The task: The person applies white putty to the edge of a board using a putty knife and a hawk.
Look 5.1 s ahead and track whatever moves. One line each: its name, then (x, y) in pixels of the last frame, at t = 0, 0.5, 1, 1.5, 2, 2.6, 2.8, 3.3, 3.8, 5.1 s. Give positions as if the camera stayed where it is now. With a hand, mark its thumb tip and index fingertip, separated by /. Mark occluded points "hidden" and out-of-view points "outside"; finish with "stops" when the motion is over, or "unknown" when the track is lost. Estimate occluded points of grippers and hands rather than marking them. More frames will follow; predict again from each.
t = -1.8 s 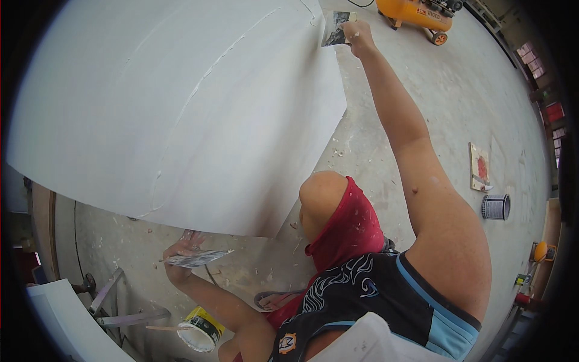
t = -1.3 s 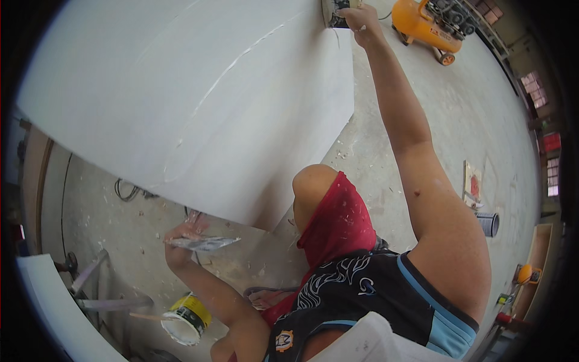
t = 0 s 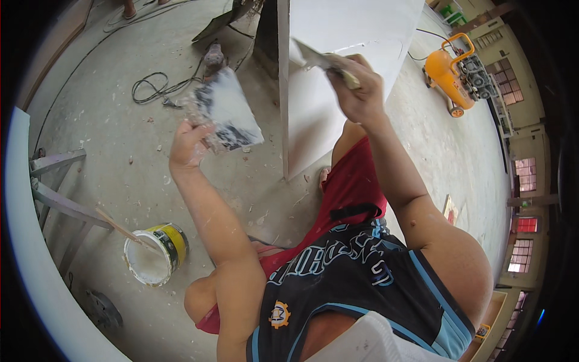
putty knife with pale wooden handle: (324, 62) (355, 83) (415, 66) (405, 54) (376, 43) (333, 85) (372, 59) (393, 55) (408, 52) outside
wide putty-covered scraper (hawk): (222, 112) (278, 56) (171, 76) (156, 117) (245, 100) (231, 77) (254, 69) (227, 75) (168, 96) (224, 95)
left hand: (210, 125)/(210, 112) (275, 63)/(263, 47) (159, 90)/(164, 72) (145, 129)/(149, 118) (226, 104)/(233, 71) (216, 85)/(224, 62) (234, 70)/(235, 60) (211, 79)/(211, 65) (158, 104)/(162, 94) (206, 100)/(210, 89)
right hand: (332, 72)/(328, 58) (359, 98)/(361, 78) (411, 70)/(411, 68) (402, 57)/(401, 59) (374, 51)/(376, 49) (339, 94)/(337, 81) (367, 77)/(368, 62) (393, 67)/(394, 59) (412, 49)/(410, 50) (346, 9)/outside

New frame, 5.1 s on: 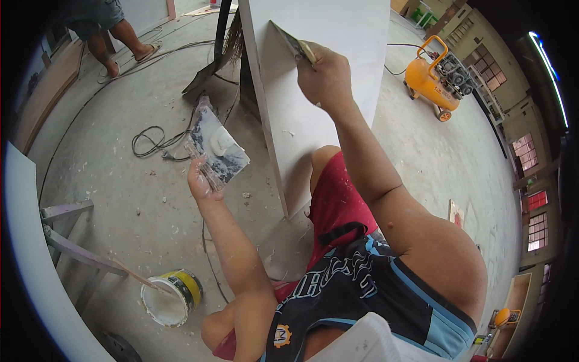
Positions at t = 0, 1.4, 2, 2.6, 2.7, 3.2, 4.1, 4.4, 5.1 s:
putty knife with pale wooden handle: (293, 43) (380, 63) (378, 41) (371, 83) (354, 92) (320, 130) (347, 127) (372, 122) (378, 103)
wide putty-covered scraper (hawk): (217, 149) (140, 180) (131, 183) (191, 170) (203, 166) (252, 132) (314, 119) (245, 119) (204, 176)
left hand: (201, 156)/(204, 145) (154, 197)/(134, 189) (131, 202)/(123, 195) (184, 189)/(176, 174) (200, 180)/(191, 165) (251, 141)/(240, 130) (306, 120)/(306, 114) (228, 134)/(221, 127) (192, 201)/(184, 189)
right hand: (308, 58)/(294, 50) (392, 63)/(390, 62) (395, 28)/(392, 27) (368, 86)/(368, 86) (356, 99)/(358, 98) (329, 134)/(326, 124) (353, 141)/(350, 130) (372, 127)/(372, 117) (378, 101)/(379, 101)

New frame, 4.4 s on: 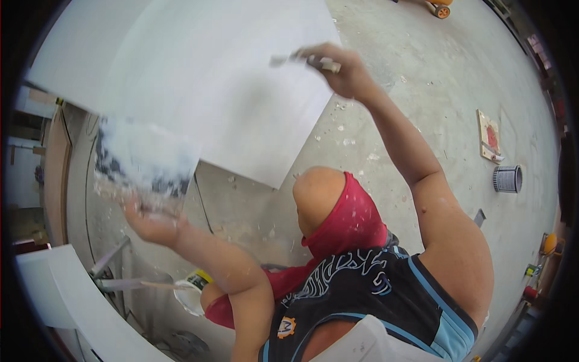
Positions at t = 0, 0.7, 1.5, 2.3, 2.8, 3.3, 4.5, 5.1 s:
putty knife with pale wooden handle: (306, 62) (341, 15) (312, 13) (215, 129) (206, 187) (347, 24) (353, 21) (336, 16)
wide putty-covered scraper (hawk): (145, 165) (151, 226) (224, 214) (277, 188) (270, 187) (238, 259) (226, 297) (241, 310)
left hand: (134, 200)/(131, 189) (146, 260)/(142, 246) (211, 229)/(210, 213) (264, 195)/(266, 193) (266, 197)/(265, 190) (227, 263)/(227, 258) (227, 310)/(223, 301) (237, 320)/(237, 315)
right hand: (312, 67)/(302, 55) (340, 11)/(342, 11) (313, 8)/(311, 3) (222, 138)/(215, 125) (228, 183)/(203, 182) (347, 29)/(349, 20) (353, 17)/(356, 19) (333, 18)/(332, 12)

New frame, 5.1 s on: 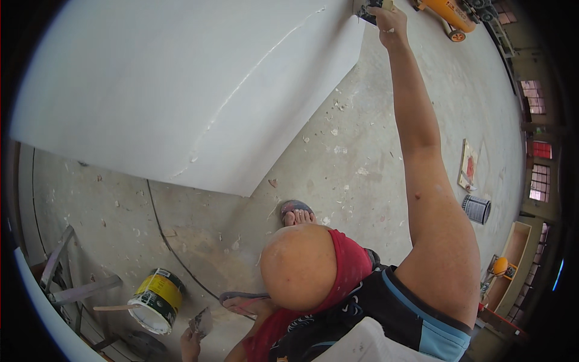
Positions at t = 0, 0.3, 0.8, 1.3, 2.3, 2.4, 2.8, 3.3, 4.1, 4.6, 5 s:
putty knife with pale wooden handle: (372, 9) (348, 16) (259, 93) (195, 189) (354, 37) (358, 37) (366, 46) (371, 36) (327, 48) (246, 135) (204, 209)
wide putty-covered scraper (hawk): (200, 322) (200, 319) (201, 315) (205, 321) (189, 315) (187, 316) (186, 320) (185, 321) (197, 323) (202, 324) (205, 325)
left hand: (198, 334)/(196, 327) (195, 331)/(197, 328) (196, 328)/(196, 321) (201, 332)/(201, 325) (188, 327)/(191, 327) (187, 327)/(190, 328) (188, 330)/(190, 327) (187, 329)/(189, 327) (195, 333)/(197, 335) (199, 334)/(200, 334) (200, 335)/(201, 333)
right hand: (368, 10)/(368, 4) (346, 25)/(348, 18) (266, 111)/(261, 93) (218, 198)/(196, 187) (360, 29)/(362, 25) (357, 38)/(359, 34) (371, 39)/(369, 40) (377, 33)/(376, 33) (326, 61)/(327, 55) (257, 151)/(249, 138) (231, 214)/(212, 207)

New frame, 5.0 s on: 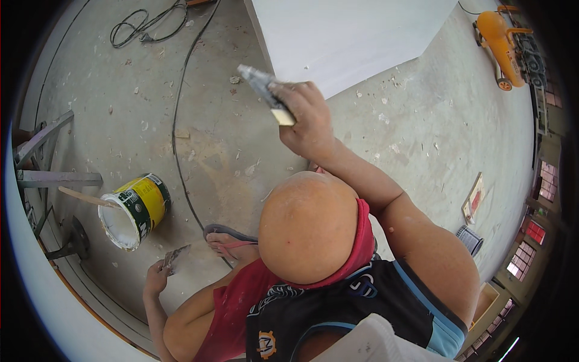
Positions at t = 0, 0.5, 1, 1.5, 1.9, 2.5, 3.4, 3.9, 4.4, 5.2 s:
putty knife with pale wooden handle: (265, 91) (450, 62) (427, 51) (428, 42) (436, 48) (416, 44) (278, 110) (438, 68) (428, 71) (425, 57)
wide putty-covered scraper (hawk): (176, 257) (168, 251) (156, 258) (157, 257) (158, 256) (169, 263) (176, 261) (163, 261) stops
left hand: (167, 267)/(169, 265) (161, 264)/(163, 264) (158, 262)/(160, 261) (156, 256)/(158, 255) (155, 259)/(158, 258) (165, 272)/(168, 271) (169, 272)/(172, 271) (158, 268)/(162, 264) stops
right hand: (289, 111)/(280, 89) (444, 65)/(444, 67) (426, 55)/(427, 54) (436, 45)/(435, 45) (438, 48)/(439, 49) (413, 52)/(413, 46) (300, 124)/(289, 106) (434, 70)/(434, 74) (428, 67)/(425, 68) (425, 57)/(424, 53)

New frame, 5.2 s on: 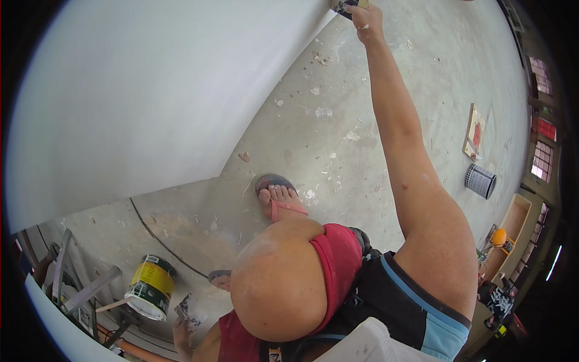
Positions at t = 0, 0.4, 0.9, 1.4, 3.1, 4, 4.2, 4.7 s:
putty knife with pale wooden handle: (348, 6) (302, 40) (219, 150) (212, 193) (130, 314) outside outside (102, 317)
wide putty-covered scraper (hawk): (189, 312) (186, 310) (193, 308) (200, 306) (173, 323) (156, 317) (157, 316) (155, 326)
wooden stirring stick: (113, 305) (113, 305) (113, 305) (113, 305) (113, 305) (125, 350) (128, 345) (123, 316)
left hand: (187, 319)/(187, 314) (186, 317)/(187, 313) (192, 317)/(195, 315) (193, 314)/(195, 311) (182, 327)/(175, 325) (168, 321)/(159, 316) (167, 320)/(159, 316) (166, 324)/(159, 325)
right hand: (347, 7)/(345, 1) (302, 52)/(302, 51) (231, 157)/(217, 147) (221, 205)/(209, 193) (125, 314)/(122, 309) unknown

